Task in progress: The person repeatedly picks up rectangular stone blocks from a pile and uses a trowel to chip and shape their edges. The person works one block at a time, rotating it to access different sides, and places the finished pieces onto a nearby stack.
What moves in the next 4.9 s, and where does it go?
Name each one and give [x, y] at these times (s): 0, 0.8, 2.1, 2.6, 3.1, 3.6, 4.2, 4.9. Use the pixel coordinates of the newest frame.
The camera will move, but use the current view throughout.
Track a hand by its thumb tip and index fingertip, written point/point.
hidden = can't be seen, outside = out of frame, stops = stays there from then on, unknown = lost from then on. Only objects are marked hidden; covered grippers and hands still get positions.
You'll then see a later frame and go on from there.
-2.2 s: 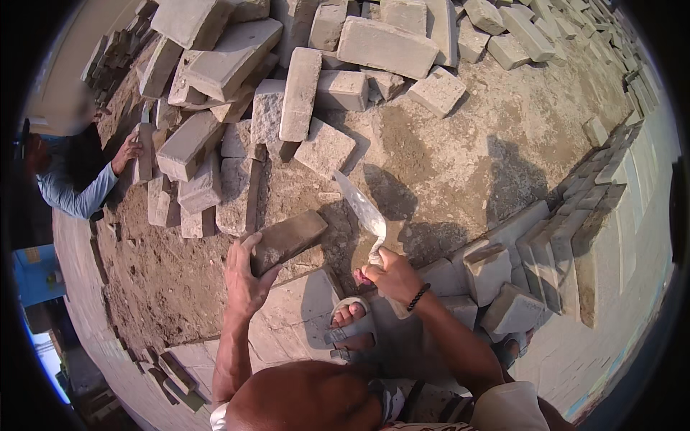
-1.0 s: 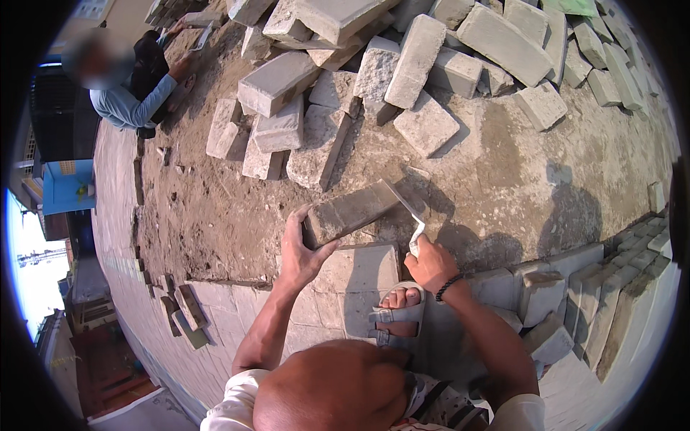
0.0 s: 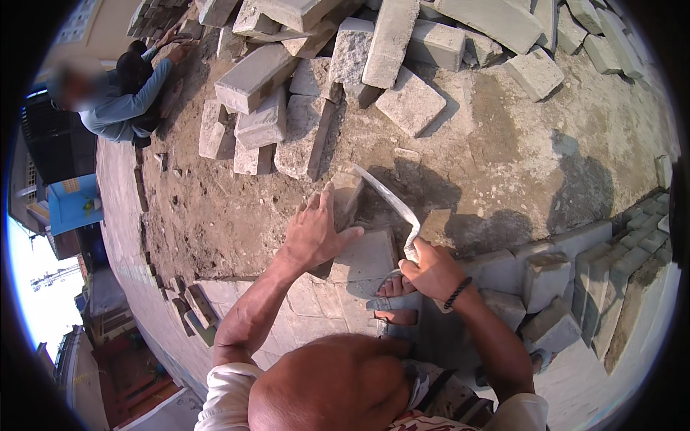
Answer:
steel trowel: [397, 207] [375, 254] [362, 250] [414, 198] [432, 172] [396, 270] [608, 161] [540, 234]
dark stained paving block: [342, 210] [331, 257] [327, 262] [315, 253] [355, 236] [359, 211] [398, 212] [399, 195]
left hand: [353, 233]/[324, 184] [335, 286]/[305, 250] [337, 294]/[299, 259] [295, 254]/[306, 243] [325, 232]/[351, 225] [325, 208]/[353, 201] [379, 216]/[403, 195] [392, 192]/[438, 185]
right hand: [404, 263]/[412, 250] [389, 305]/[400, 287] [390, 302]/[398, 291] [419, 271]/[425, 263] [446, 218]/[452, 204] [447, 301]/[447, 277] [589, 264]/[597, 244] [526, 325]/[539, 311]

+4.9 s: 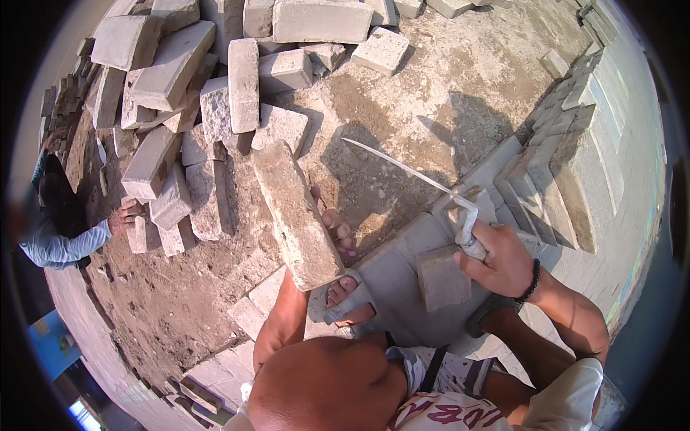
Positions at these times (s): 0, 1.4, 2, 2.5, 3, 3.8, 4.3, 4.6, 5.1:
steel trowel: [426, 180] [478, 386] [467, 359] [503, 322] [497, 279] [443, 294] [384, 260] [384, 277] [370, 263]
dark stained paving block: [296, 215] [477, 218] [474, 312] [466, 312] stops
light gray paving block: [151, 163] [151, 163] [151, 163] [151, 163] [151, 163] [157, 160] [142, 157] [165, 162] [163, 155]
left hand: [285, 215]/[322, 191] [481, 260]/[483, 184] [483, 323]/[483, 286] [431, 214]/[472, 130] [180, 360]/[158, 323] [145, 162]/[149, 178] [123, 163]/[119, 172] [132, 169]/[110, 177] [203, 170]/[172, 156]
right hand: [461, 260]/[468, 242] [445, 406]/[447, 405] [438, 380]/[443, 375] [469, 347]/[470, 341] [465, 331]/[468, 319] [481, 336]/[494, 323] [435, 296]/[439, 278] [431, 307]/[434, 289] [412, 297]/[416, 278]

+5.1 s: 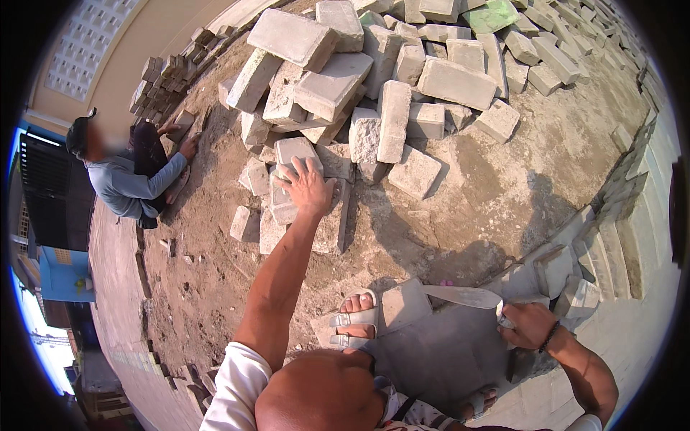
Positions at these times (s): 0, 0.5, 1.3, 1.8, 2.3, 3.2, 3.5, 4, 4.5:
steel trowel: [472, 297] [494, 313] [462, 297] [370, 250] [353, 243] [321, 256] [357, 239] [343, 234] [336, 250]
light gray paving block: [296, 155] [284, 155] [317, 244] [308, 246] [303, 249] [305, 249] [298, 258] stops
left hand: [334, 182]/[307, 159] [288, 174]/[272, 157] [301, 273]/[310, 234] [311, 278]/[261, 229] [302, 283]/[251, 244] [304, 279]/[260, 243] [280, 269]/[261, 258] [284, 273]/[261, 261] [295, 272]/[258, 252]
right hand: [501, 332]/[507, 315] [516, 353]/[525, 339] [493, 338]/[499, 325] [392, 312]/[396, 296] [363, 299]/[373, 292] [356, 304]/[362, 293] [374, 278]/[378, 271] [380, 271]/[383, 265] [383, 281]/[385, 271]

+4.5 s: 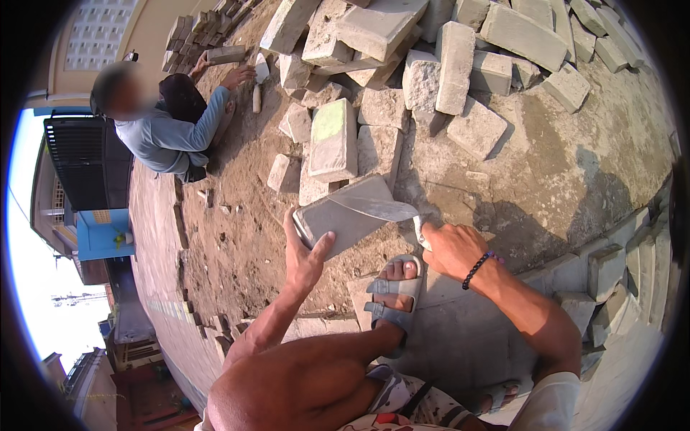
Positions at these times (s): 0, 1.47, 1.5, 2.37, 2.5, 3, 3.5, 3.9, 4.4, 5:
steel trowel: [383, 209] [410, 192] [412, 195] [397, 183] [387, 185] [386, 196] [393, 182] [391, 175] [342, 224] [412, 196]
light gray paving block: [343, 217] [356, 205] [354, 207] [353, 216] [351, 219] [349, 218] [350, 216] [351, 216] [339, 211] [341, 202]
left hand: [333, 233]/[293, 207] [346, 236]/[321, 202] [344, 238]/[319, 204] [342, 252]/[317, 229] [341, 254]/[314, 231] [342, 253]/[314, 230] [341, 250]/[315, 225] [343, 249]/[316, 223] [336, 244]/[294, 221] [323, 210]/[281, 182]
right hand: [432, 251]/[435, 240] [424, 243]/[429, 236] [428, 237]/[432, 232] [408, 238]/[418, 233] [403, 241]/[412, 235] [402, 247]/[409, 243] [409, 229]/[416, 226] [409, 222]/[415, 216] [384, 273]/[391, 265] [425, 260]/[432, 244]

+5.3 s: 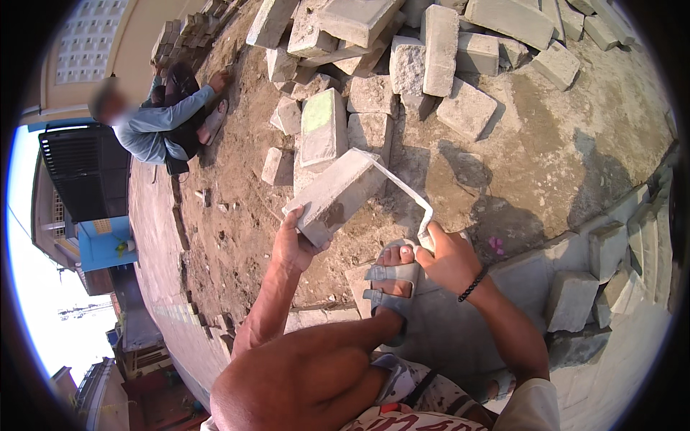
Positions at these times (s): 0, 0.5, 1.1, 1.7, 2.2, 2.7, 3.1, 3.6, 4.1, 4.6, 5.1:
steel trowel: [404, 189] [342, 234] [367, 191] [402, 161] [408, 157] [359, 191] [398, 160] [423, 145] [522, 161] [554, 141] [543, 150]
light gray paving block: [335, 196] [351, 181] [347, 186] [348, 185] [344, 188] [344, 191] [346, 193] [355, 204] [416, 197] [474, 182] [425, 191]
left hand: [299, 206]/[311, 204] [303, 204]/[332, 204] [303, 203]/[330, 204] [302, 202]/[331, 204] [300, 204]/[327, 202] [297, 209]/[327, 209] [303, 207]/[332, 207] [322, 220]/[323, 210] [383, 235]/[369, 187] [467, 239]/[450, 157] [382, 177]/[417, 171]
right hand: [419, 249]/[427, 232] [382, 272]/[389, 255] [393, 243]/[401, 230] [401, 211]/[411, 204] [410, 201]/[419, 193] [390, 252]/[396, 237] [402, 209]/[411, 203] [404, 178]/[403, 173] [461, 187]/[467, 171] [491, 184]/[504, 169] [518, 236]/[525, 233]

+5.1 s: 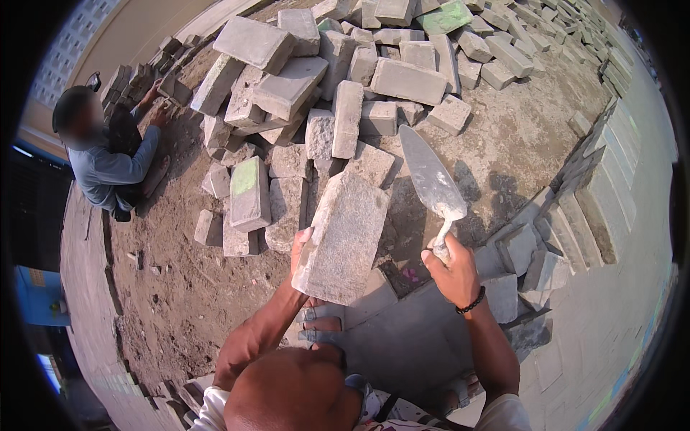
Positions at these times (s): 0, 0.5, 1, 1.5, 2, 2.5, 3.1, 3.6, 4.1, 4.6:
steel trowel: [434, 183] [416, 202] [441, 202] [439, 229] [424, 210] [422, 226] [387, 267] [465, 190] [596, 290] [612, 296]
light gray paving block: [342, 237] [350, 239] [369, 253] [375, 264] [371, 269] [368, 271] [333, 249] [336, 262] [448, 287] [539, 332]
left hand: [305, 228]/[334, 222] [314, 232]/[342, 224] [354, 285]/[355, 220] [355, 303]/[362, 237] [345, 314]/[356, 248] [343, 314]/[351, 250] [305, 242]/[331, 236] [314, 257]/[331, 246] [402, 313]/[459, 265] [504, 344]/[543, 321]
right hand: [426, 254]/[432, 251] [423, 243]/[430, 237] [450, 256]/[457, 249] [458, 264]/[463, 254] [446, 269]/[452, 263] [442, 291]/[441, 282] [411, 309]/[418, 295] [475, 245]/[484, 238] [587, 334]/[591, 329] [591, 340]/[594, 343]

